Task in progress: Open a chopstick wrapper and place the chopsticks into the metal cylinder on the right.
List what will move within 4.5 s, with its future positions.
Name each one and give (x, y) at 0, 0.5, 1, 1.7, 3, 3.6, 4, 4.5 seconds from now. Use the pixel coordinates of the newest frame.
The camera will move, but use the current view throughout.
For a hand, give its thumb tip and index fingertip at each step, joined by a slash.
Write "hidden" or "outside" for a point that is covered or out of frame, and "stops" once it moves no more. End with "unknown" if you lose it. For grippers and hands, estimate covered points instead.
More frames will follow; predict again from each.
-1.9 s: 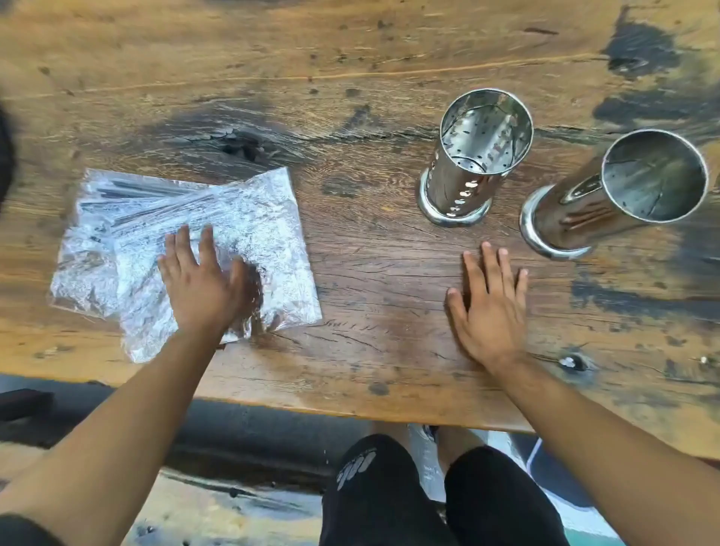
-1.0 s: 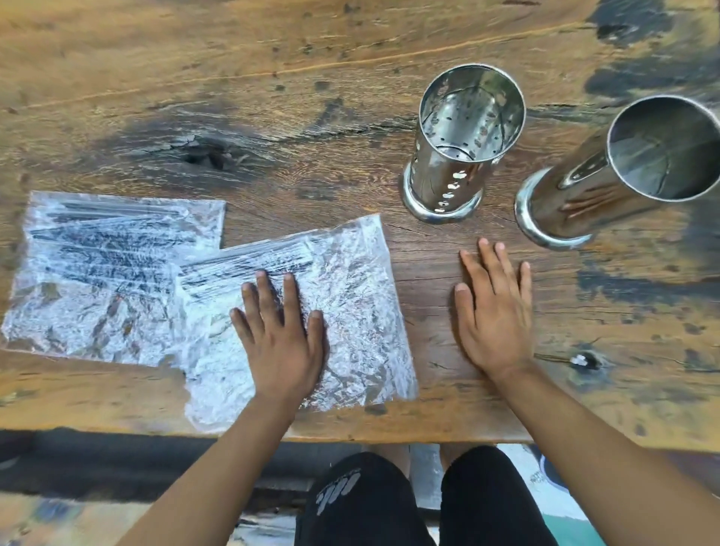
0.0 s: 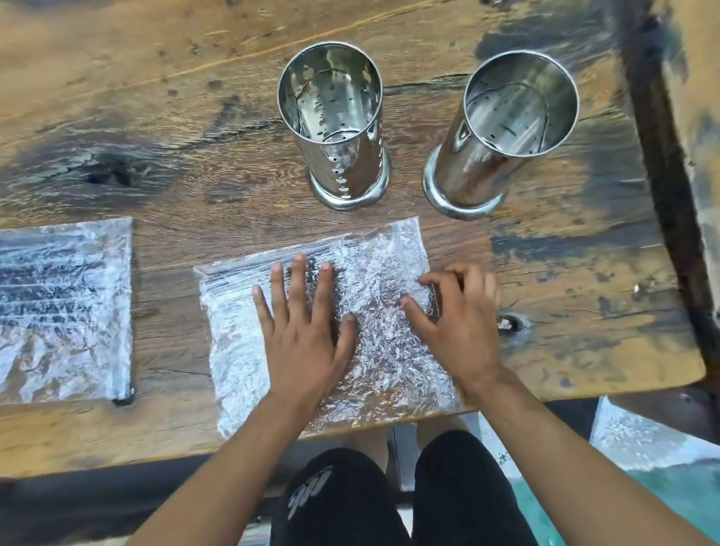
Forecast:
left hand: (349, 311)/(323, 262) (360, 305)/(340, 256) (354, 310)/(338, 258) (353, 310)/(338, 259) (353, 309)/(337, 258) (355, 303)/(325, 258) (353, 304)/(317, 258) (342, 303)/(304, 259)
right hand: (406, 297)/(427, 281) (407, 278)/(426, 278) (408, 279)/(418, 280) (430, 269)/(445, 273) (432, 267)/(431, 233) (427, 259)/(409, 255) (385, 288)/(379, 291) (347, 277)/(328, 246)

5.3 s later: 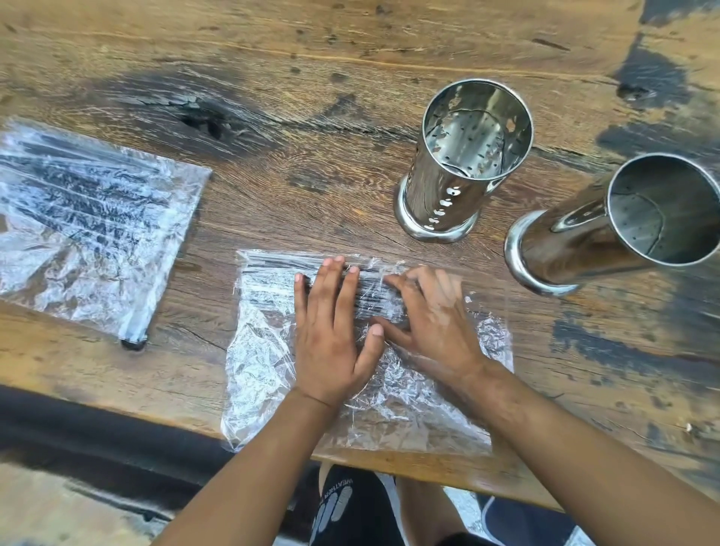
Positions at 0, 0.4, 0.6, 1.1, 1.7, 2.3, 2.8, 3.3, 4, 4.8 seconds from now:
bundle of dark chopsticks: (321, 281) (322, 281) (322, 282) (350, 297) (397, 308) (409, 310) (404, 311) (406, 312) (402, 322) (454, 328)
left hand: (375, 313)/(349, 268) (375, 315)/(353, 269) (376, 316)/(352, 268) (382, 315)/(364, 268) (385, 318)/(368, 273) (384, 317)/(367, 269) (381, 319)/(360, 269) (382, 317)/(361, 270) (383, 319)/(362, 271) (405, 326)/(365, 264)
right hand: (372, 313)/(393, 273) (370, 311)/(387, 266) (365, 312)/(379, 269) (396, 321)/(400, 297) (455, 338)/(465, 306) (424, 341)/(444, 289) (413, 331)/(409, 275) (434, 331)/(420, 305) (428, 321)/(420, 310) (458, 349)/(478, 330)

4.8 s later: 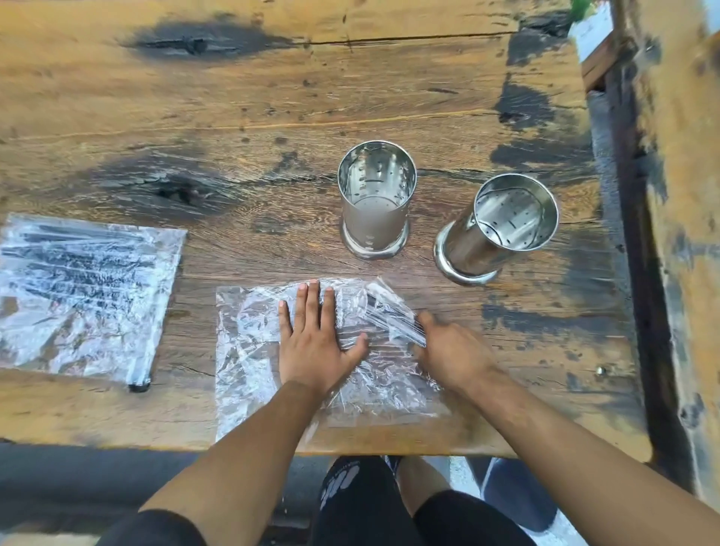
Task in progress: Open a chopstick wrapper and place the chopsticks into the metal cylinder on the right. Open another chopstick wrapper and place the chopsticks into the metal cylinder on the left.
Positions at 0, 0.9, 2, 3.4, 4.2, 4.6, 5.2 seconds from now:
clear plastic wrapper bag: (326, 355) (321, 355) (344, 357) (343, 344) (340, 345) (343, 343) (353, 354)
bundle of dark chopsticks: (411, 326) (470, 294) outside (535, 194) (545, 186) (530, 196) (534, 198)
left hand: (363, 331)/(324, 286) (320, 342)/(328, 286) (351, 333)/(327, 277) (350, 330)/(327, 276) (349, 333)/(328, 277) (345, 330)/(328, 275) (353, 333)/(335, 282)
right hand: (406, 341)/(421, 323) (465, 320)/(478, 343) (664, 109)/(633, 124) (518, 207)/(560, 191) (544, 180)/(534, 189) (533, 187)/(529, 185) (439, 329)/(430, 308)

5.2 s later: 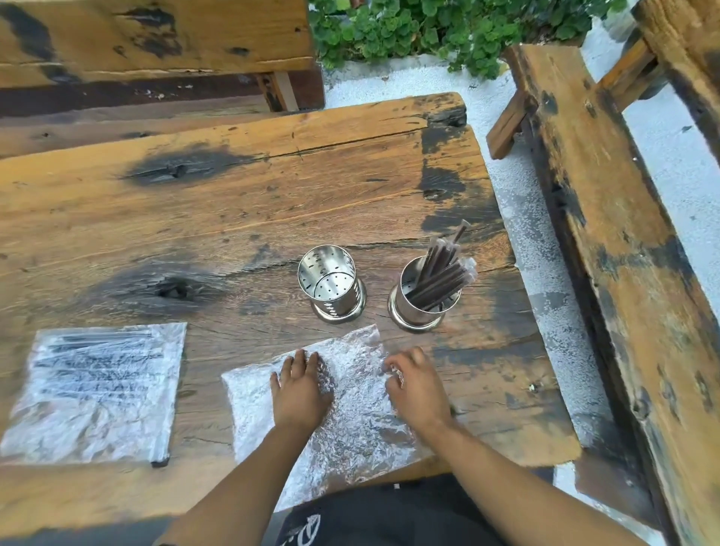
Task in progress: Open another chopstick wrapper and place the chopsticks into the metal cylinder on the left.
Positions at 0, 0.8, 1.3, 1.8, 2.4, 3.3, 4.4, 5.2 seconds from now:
clear plastic wrapper bag: (326, 411) (343, 415) (326, 396) (227, 297) (119, 302) stops
clear plastic wrapper bag: (99, 394) (83, 395) (87, 401) (99, 447) (146, 443) (281, 419) (293, 408) (294, 410)
bundle of dark chopsticks: (96, 365) (84, 368) (88, 373) (104, 421) (154, 415) (278, 386) stops
left hand: (330, 388)/(312, 348) (184, 396)/(166, 375) (117, 409)/(106, 372) (141, 460)/(124, 421) (194, 441)/(177, 404) (303, 411)/(289, 386) (331, 389)/(322, 353) (329, 391)/(322, 354)
right hand: (393, 377)/(385, 361) (299, 415)/(319, 383) (281, 373)/(293, 360) (179, 285)/(195, 277) (124, 334)/(121, 330) (334, 405)/(332, 389) (356, 402)/(365, 403) (387, 394)/(396, 396)

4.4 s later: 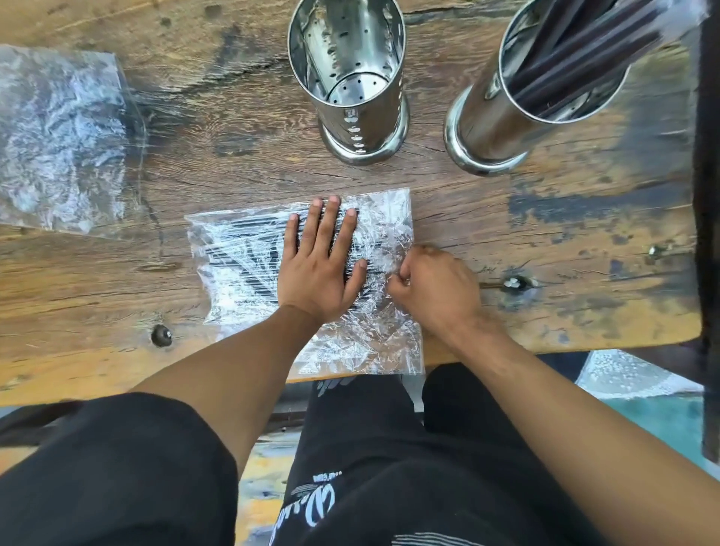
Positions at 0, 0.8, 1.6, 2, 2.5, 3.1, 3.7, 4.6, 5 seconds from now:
bundle of dark chopsticks: (287, 257) (287, 257) (287, 257) (287, 257) (287, 257) (287, 257) (287, 257) (275, 260) (271, 263)
left hand: (359, 258)/(344, 209) (357, 259)/(343, 210) (356, 261)/(344, 212) (357, 260)/(343, 212) (356, 260)/(344, 211) (357, 256)/(345, 211) (338, 238)/(333, 209) (324, 238)/(329, 215) (319, 239)/(323, 210)
right hand: (395, 274)/(406, 275) (438, 263)/(452, 266) (418, 237)/(422, 240) (437, 238)/(459, 270) (433, 317)/(462, 336) (425, 275)/(411, 259) (391, 268)/(377, 251) (381, 326)/(386, 291) (360, 302)/(348, 289)

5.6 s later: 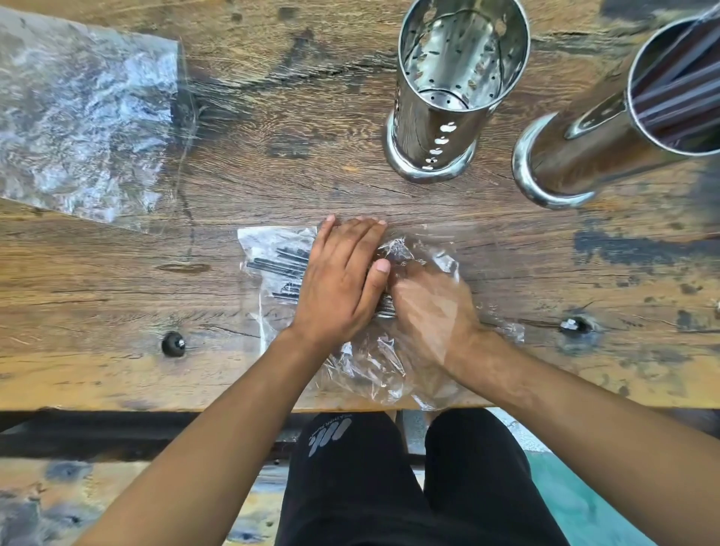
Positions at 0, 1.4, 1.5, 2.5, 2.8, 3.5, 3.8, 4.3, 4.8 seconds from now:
clear plastic wrapper bag: (362, 313) (344, 340) (345, 344) (299, 341) (299, 348) (291, 306) stops
bundle of dark chopsticks: (332, 284) (418, 323) (418, 324) (460, 282) (455, 273) (651, 6) outside outside outside
left hand: (379, 255)/(376, 225) (370, 309)/(349, 261) (366, 310)/(345, 263) (335, 337)/(320, 313) (343, 344)/(335, 285) (311, 307)/(302, 259) (318, 297)/(302, 256) (316, 298)/(301, 251) (316, 299)/(301, 248)
right hand: (404, 301)/(402, 306) (450, 354)/(460, 338) (462, 353)/(465, 340) (531, 310)/(521, 301) (541, 296)/(524, 280) outside outside outside outside

